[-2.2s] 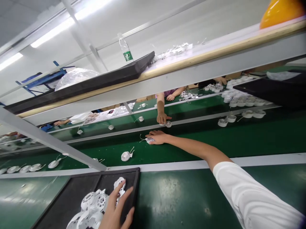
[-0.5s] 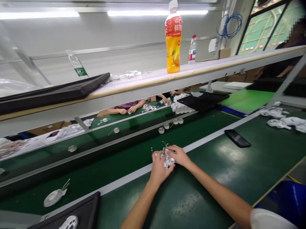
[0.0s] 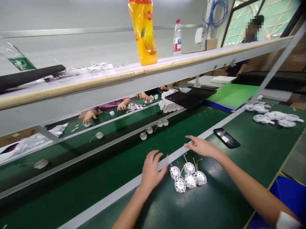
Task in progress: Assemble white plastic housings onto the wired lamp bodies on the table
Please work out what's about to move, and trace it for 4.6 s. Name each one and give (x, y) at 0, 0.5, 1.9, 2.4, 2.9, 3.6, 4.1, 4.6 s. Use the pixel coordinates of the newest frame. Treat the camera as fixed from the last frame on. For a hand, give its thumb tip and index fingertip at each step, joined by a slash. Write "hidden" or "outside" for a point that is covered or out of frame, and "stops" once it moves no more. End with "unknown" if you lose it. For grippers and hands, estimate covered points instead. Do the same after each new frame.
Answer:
first bunch of wired lamp bodies: (188, 177) (188, 177) (188, 177) (188, 177) (188, 177) (188, 177) (188, 177) (181, 179)
third bunch of wired lamp bodies: hidden hidden (172, 120) (168, 122) (145, 138) (131, 224) (141, 206) (158, 183)
left hand: (165, 164)/(162, 154) (149, 134)/(146, 130) unknown
right hand: (185, 145)/(185, 137) (157, 130)/(155, 126) (175, 124)/(177, 121) (167, 123)/(169, 115) (143, 143)/(145, 137) outside/(129, 213) (197, 155)/(199, 148) (186, 160)/(183, 154)

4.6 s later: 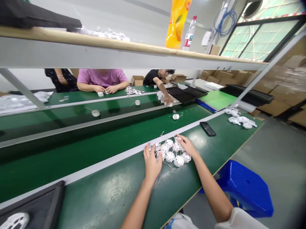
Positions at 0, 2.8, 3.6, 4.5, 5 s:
fourth bunch of wired lamp bodies: hidden (146, 121) (140, 125) (141, 152) (144, 152)
wired lamp body: (175, 116) (175, 116) (175, 116) (151, 155) (130, 199)
right hand: (179, 138)/(177, 135) (150, 115)/(149, 112) (154, 116)/(155, 115) (152, 161)/(150, 149) (159, 122)/(159, 123)

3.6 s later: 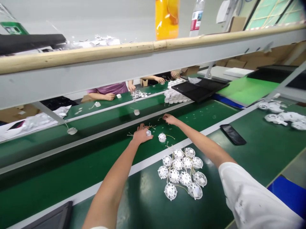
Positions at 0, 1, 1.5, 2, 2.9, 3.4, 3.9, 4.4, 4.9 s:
fourth bunch of wired lamp bodies: (146, 132) (144, 171) (148, 169) stops
wired lamp body: (162, 137) (152, 186) outside outside outside outside outside stops
small wired lamp core: hidden hidden (174, 123) (176, 119) outside outside outside outside outside
left hand: (152, 136)/(149, 128) (150, 212)/(138, 188) outside/(129, 225) outside/(136, 227) outside outside outside outside outside
right hand: (160, 122)/(161, 120) (153, 193)/(151, 174) (163, 134)/(163, 135) (177, 121)/(181, 118) (137, 227)/outside outside outside outside outside

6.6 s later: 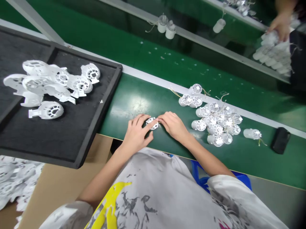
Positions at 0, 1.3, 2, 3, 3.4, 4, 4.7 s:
wired lamp body: (153, 123) (149, 124) (149, 123) (149, 124) (145, 134) (135, 131) (102, 96)
white plastic housing: hidden hidden (172, 118) (146, 123) (137, 137) (123, 139) (70, 95)
left hand: (151, 130)/(158, 120) (68, 89)/(72, 77) (130, 99)/(129, 97) (150, 130)/(146, 110) (141, 125)/(142, 118) (131, 121)/(138, 117) (115, 92)/(122, 84)
right hand: (160, 120)/(158, 120) (151, 127)/(148, 121) (161, 121)/(173, 111) (144, 127)/(148, 117) (140, 135)/(142, 124) (138, 126)/(137, 117) (120, 98)/(126, 75)

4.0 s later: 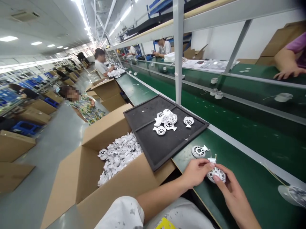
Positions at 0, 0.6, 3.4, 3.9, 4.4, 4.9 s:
wired lamp body: (217, 176) (212, 141) (189, 105) stops
white plastic housing: (217, 174) (211, 138) (189, 104) stops
white plastic housing: (199, 151) (199, 151) hidden hidden hidden (243, 191)
wired lamp body: hidden hidden (202, 165) (220, 190) (222, 198) (230, 198)
left hand: (217, 166)/(216, 167) (216, 141)/(218, 138) (211, 176)/(209, 160) (227, 204)/(223, 183) (229, 209)/(226, 187) (232, 206)/(229, 182)
right hand: (217, 175)/(215, 166) (213, 145)/(224, 134) unknown

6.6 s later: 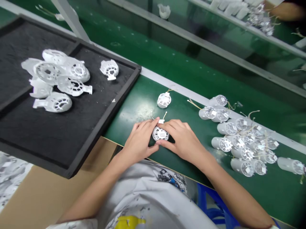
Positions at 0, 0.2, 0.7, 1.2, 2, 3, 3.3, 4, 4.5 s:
white plastic housing: (161, 132) (166, 137) (183, 65) (143, 47) stops
wired lamp body: (161, 134) (171, 143) (185, 65) (143, 47) stops
wired lamp body: (164, 100) (164, 100) (164, 100) (163, 134) (163, 133) (163, 133) (163, 134) (169, 131) (173, 71)
white plastic housing: (56, 102) (56, 102) (56, 102) (56, 102) hidden (163, 131) (163, 131) (166, 127) (170, 72)
left hand: (156, 142)/(159, 121) (160, 135)/(161, 126) (176, 68)/(173, 59) (170, 143)/(168, 122) (98, 111)/(97, 100) (162, 140)/(160, 114) (161, 140)/(161, 115) (175, 137)/(172, 122) (178, 82)/(178, 63)
right hand: (158, 143)/(156, 128) (161, 142)/(161, 125) (179, 129)/(175, 119) (167, 135)/(164, 128) (169, 138)/(165, 131) (161, 142)/(163, 125) (160, 141)/(161, 126) (182, 134)/(174, 122) (203, 119)/(202, 113)

